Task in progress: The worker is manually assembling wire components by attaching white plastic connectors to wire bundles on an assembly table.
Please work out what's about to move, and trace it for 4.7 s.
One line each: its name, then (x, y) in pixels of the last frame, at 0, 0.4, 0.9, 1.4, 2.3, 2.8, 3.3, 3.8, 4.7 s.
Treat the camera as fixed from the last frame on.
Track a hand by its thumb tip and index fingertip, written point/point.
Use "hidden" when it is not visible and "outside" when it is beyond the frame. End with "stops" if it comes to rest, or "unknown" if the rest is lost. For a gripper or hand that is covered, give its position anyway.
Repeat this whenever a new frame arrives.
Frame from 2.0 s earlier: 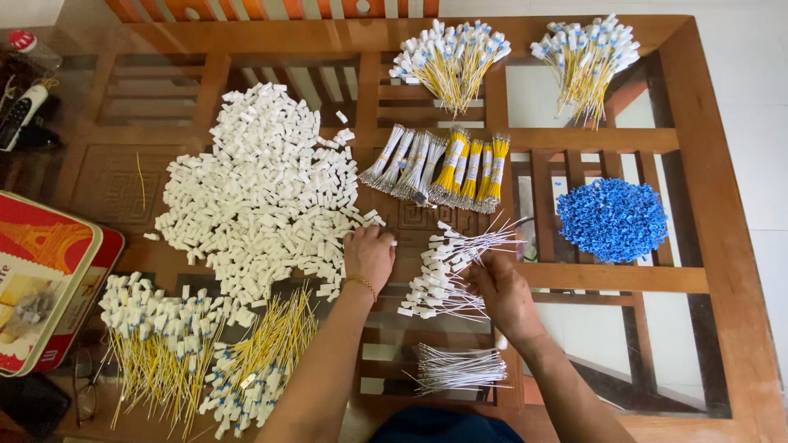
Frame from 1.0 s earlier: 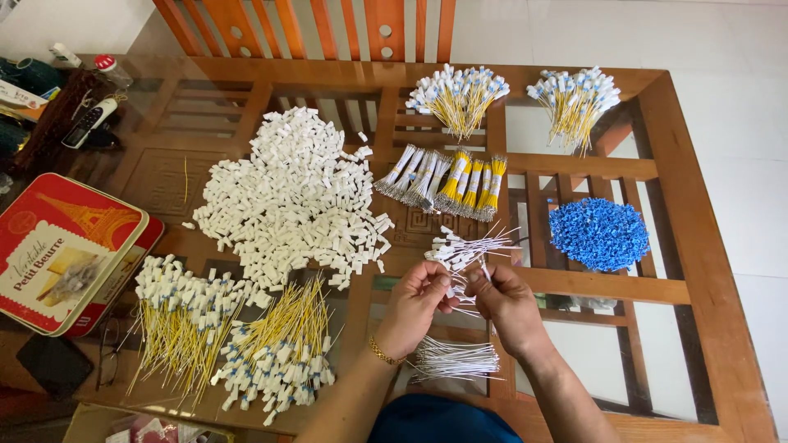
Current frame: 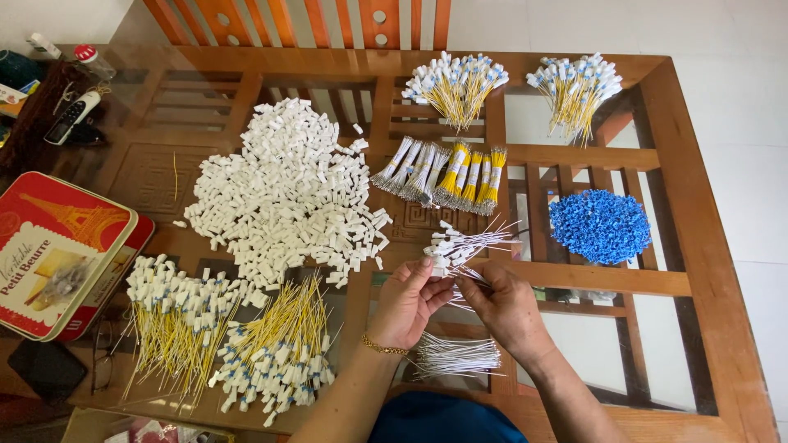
small bunch of white wires: (473, 276) (471, 276) (462, 270) (452, 271) (468, 268) (475, 273) (470, 273) (457, 272) (468, 262)
left hand: (427, 255)/(428, 266) (431, 259)/(432, 271) (431, 259)/(430, 271) (428, 257)/(420, 266) (439, 264)/(440, 254) (430, 262)/(430, 257) (434, 263)/(432, 260) (431, 262)/(430, 262) (398, 235)/(401, 236)
right hand: (458, 285)/(464, 283) (455, 285)/(463, 282) (451, 279)/(458, 280) (440, 274)/(447, 275) (459, 273)/(459, 274) (461, 283)/(463, 281) (458, 280)/(460, 277) (450, 277)/(452, 277) (458, 266)/(458, 262)

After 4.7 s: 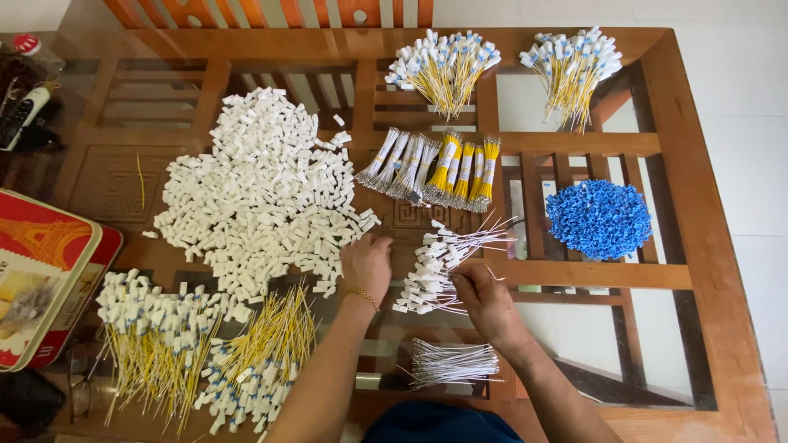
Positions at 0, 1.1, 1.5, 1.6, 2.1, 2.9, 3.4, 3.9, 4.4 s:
small bunch of white wires: (463, 276) (467, 315) (463, 311) (459, 306) (445, 278) (458, 280) (466, 280) (468, 272) (468, 295)
left hand: (388, 245)/(391, 244) (422, 301)/(421, 297) (424, 298)/(420, 297) (429, 297)/(422, 296) (421, 268)/(408, 263) (368, 273)/(371, 275) (379, 253)/(382, 236) (381, 252)/(379, 248) (389, 289)/(389, 284)
right hand: (452, 281)/(452, 275) (453, 328)/(460, 321) (450, 322)/(454, 314) (449, 316)/(451, 312) (437, 285)/(441, 287) (449, 284)/(449, 284) (465, 291)/(462, 289) (466, 281)/(464, 283) (452, 302)/(457, 299)

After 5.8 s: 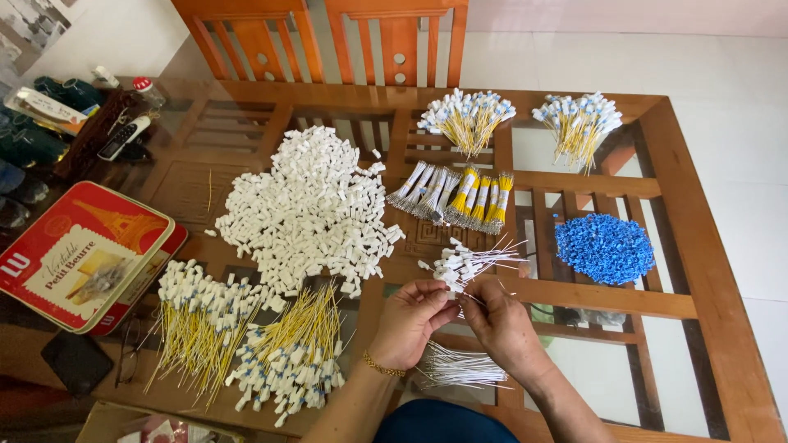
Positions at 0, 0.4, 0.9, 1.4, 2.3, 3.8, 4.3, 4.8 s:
small bunch of white wires: (470, 297) (459, 294) (461, 271) (464, 278) (465, 287) (459, 281) (518, 304) (476, 266)
white plastic connector: hidden hidden hidden (421, 263) (441, 280) (447, 278) hidden hidden
left hand: (442, 297)/(442, 287) (435, 293)/(436, 285) (387, 260)/(376, 254) (418, 258)/(419, 250) (431, 280)/(434, 270) (444, 275)/(440, 272) (412, 259)/(407, 251) (390, 255)/(386, 253)
right hand: (467, 306)/(468, 299) (452, 300)/(451, 296) (457, 281)/(453, 273) (453, 286)/(454, 283) (463, 297)/(464, 292) (458, 285)/(458, 284) (513, 306)/(524, 313) (478, 248)/(482, 256)

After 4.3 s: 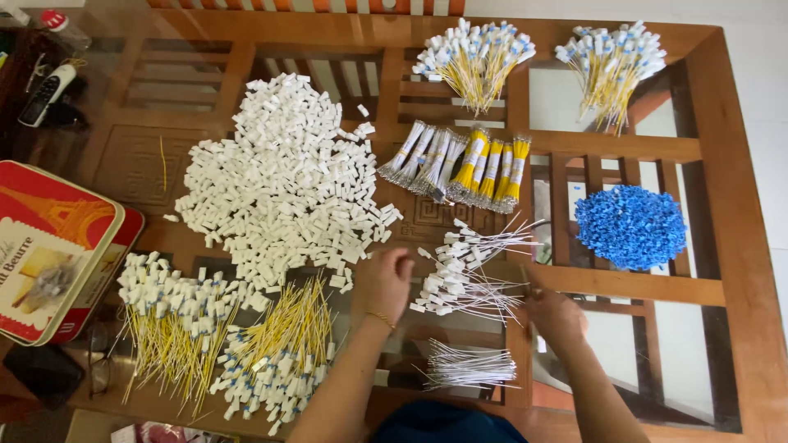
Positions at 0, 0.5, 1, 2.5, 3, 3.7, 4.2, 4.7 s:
small bunch of white wires: (529, 299) (487, 270) hidden hidden hidden hidden hidden hidden
small bunch of white wires: hidden hidden (456, 358) (496, 348) (522, 337) (510, 353) (501, 344) (464, 321)
white plastic connector: hidden hidden (407, 313) (437, 351) (459, 333) (460, 343) (464, 348) (446, 321)
left hand: (412, 264)/(406, 254) (385, 256)/(380, 252) (405, 310)/(403, 305) (436, 366)/(438, 338) (447, 340)/(449, 313) (444, 349)/(451, 328) (452, 358)/(453, 331) (440, 330)/(437, 317)
right hand: (524, 303)/(535, 308) (491, 251)/(493, 255) (448, 355)/(460, 351) (472, 363)/(469, 351) (496, 351)/(493, 340) (491, 373)/(492, 355) (489, 364)/(489, 351) (461, 331)/(466, 325)

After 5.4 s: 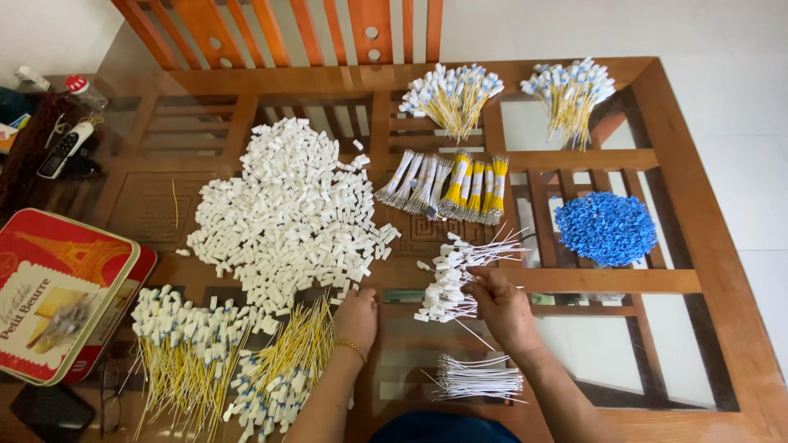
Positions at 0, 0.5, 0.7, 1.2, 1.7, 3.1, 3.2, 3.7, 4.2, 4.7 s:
small bunch of white wires: (474, 282) (481, 296) (478, 305) (478, 311) (477, 303) (466, 290) (470, 285) (479, 288) (473, 297) (469, 301)
white plastic connector: (356, 288) (447, 290) (445, 295) (446, 297) (451, 300) hidden hidden hidden hidden hidden
white plastic connector: hidden hidden hidden hidden hidden hidden hidden (433, 282) (459, 290) (453, 289)
left hand: (374, 303)/(374, 299) (441, 295)/(443, 278) (432, 296)/(435, 283) (432, 299)/(438, 288) (436, 304)/(436, 293) (366, 293)/(358, 288) (362, 290)/(360, 288) (427, 284)/(428, 269) (462, 308)/(465, 291) (446, 300)/(450, 279)
right hand: (468, 289)/(468, 275) (470, 307)/(466, 301) (472, 316)/(468, 309) (472, 322)/(467, 310) (470, 316)/(468, 305) (460, 299)/(456, 287) (464, 298)/(461, 276) (466, 304)/(466, 294) (470, 309)/(466, 298) (470, 309)/(471, 298)

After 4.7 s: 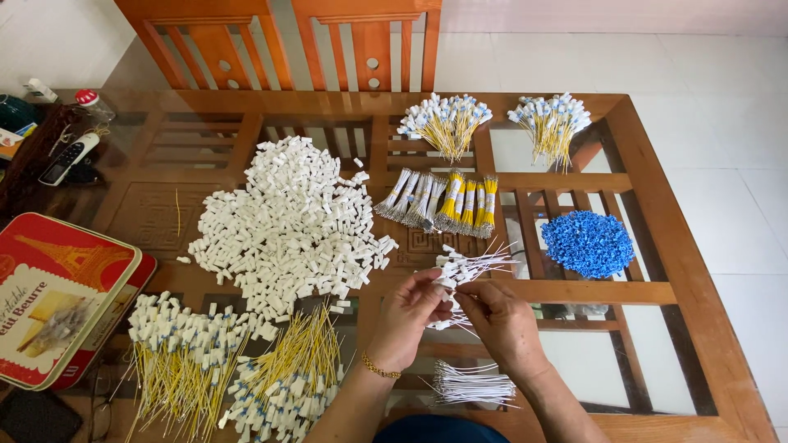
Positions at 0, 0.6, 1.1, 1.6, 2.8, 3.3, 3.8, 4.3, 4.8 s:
small bunch of white wires: (462, 294) (458, 295) (456, 292) (443, 301) (463, 324) (464, 296) (470, 297) (466, 302) (460, 308)
white plastic connector: (447, 283) (441, 287) (440, 288) (432, 296) hidden hidden hidden hidden hidden
white plastic connector: hidden hidden hidden hidden (386, 303) (432, 290) (445, 297) (444, 298) (447, 307)
left hand: (441, 292)/(444, 275) (430, 288)/(430, 277) (432, 289)/(429, 282) (428, 295)/(423, 291) (383, 307)/(386, 299) (427, 293)/(436, 276) (443, 310)/(451, 288) (444, 308)/(447, 286) (447, 314)/(452, 303)
right hand: (463, 302)/(463, 292) (457, 303)/(460, 300) (456, 302)/(460, 296) (443, 307)/(445, 306) (461, 328)/(456, 321) (458, 304)/(456, 300) (468, 305)/(471, 301) (468, 307)/(468, 303) (463, 315)/(462, 314)

